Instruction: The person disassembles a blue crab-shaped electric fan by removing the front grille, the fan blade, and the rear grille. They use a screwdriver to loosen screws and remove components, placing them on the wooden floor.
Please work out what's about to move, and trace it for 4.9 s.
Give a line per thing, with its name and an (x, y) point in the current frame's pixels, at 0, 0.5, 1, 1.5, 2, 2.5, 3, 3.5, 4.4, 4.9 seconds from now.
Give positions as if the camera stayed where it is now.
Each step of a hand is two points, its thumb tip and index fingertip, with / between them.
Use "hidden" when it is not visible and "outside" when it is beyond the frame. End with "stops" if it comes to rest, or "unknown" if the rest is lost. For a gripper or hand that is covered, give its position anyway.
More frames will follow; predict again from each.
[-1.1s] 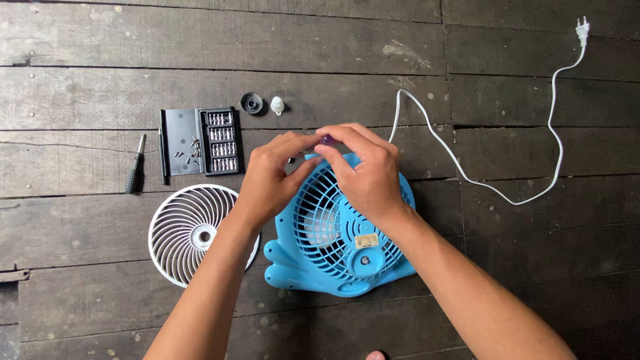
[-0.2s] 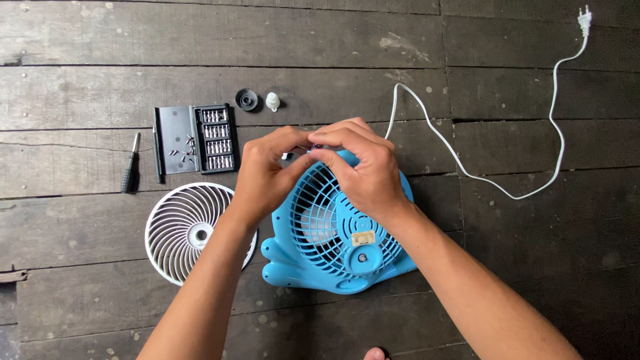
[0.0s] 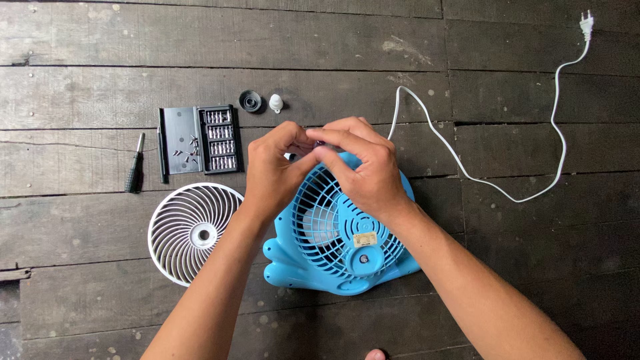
purple-handled screwdriver: (318, 144) (321, 144) (321, 144) (343, 130) (372, 113) (371, 113) (371, 115) (313, 158) (299, 156) (285, 163)
small metal screw: hidden hidden hidden hidden (314, 137) (314, 140) (293, 148) (175, 148) hidden hidden
left hand: (324, 150)/(313, 142) (316, 157)/(315, 138) (318, 156)/(316, 141) (301, 168)/(302, 138) (317, 169)/(313, 139) (306, 156)/(303, 131) (287, 150)/(289, 142) (164, 155)/(164, 145) (257, 164)/(261, 144) (295, 173)/(295, 161)
right hand: (317, 155)/(315, 134) (315, 155)/(322, 133) (315, 152)/(321, 133) (332, 137)/(339, 118) (394, 102)/(391, 97) (391, 103)/(387, 98) (388, 104)/(387, 98) (305, 165)/(309, 149) (296, 164)/(296, 148) (298, 173)/(286, 154)

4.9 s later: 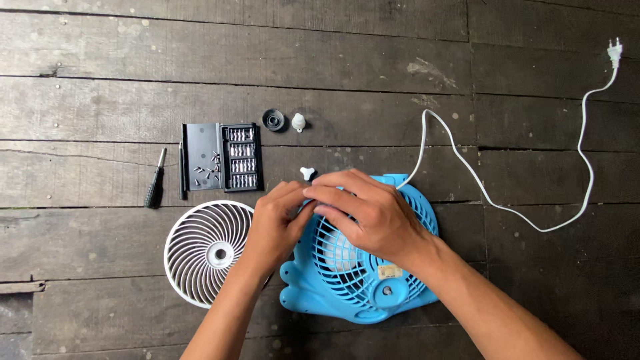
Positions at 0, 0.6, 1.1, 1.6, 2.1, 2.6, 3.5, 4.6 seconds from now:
purple-handled screwdriver: (311, 199) (320, 202) (383, 303) (287, 296) (267, 276) (274, 281) (280, 278) (271, 278)
blue crab-shaped fan body: (360, 249) (360, 249) (360, 249) (353, 258) (359, 260) (362, 265) stops
left hand: (316, 204)/(317, 192) (243, 231)/(248, 219) (256, 260)/(261, 244) (276, 288)/(277, 269) (278, 269)/(284, 257) (277, 269)/(282, 254) (286, 285)/(279, 276) (279, 281)/(269, 273)
right hand: (323, 209)/(313, 191) (330, 203)/(318, 191) (392, 311)/(397, 288) (291, 306)/(291, 291) (296, 288)/(265, 286) (273, 295)/(276, 283) (283, 291)/(282, 272) (282, 279)/(280, 266)

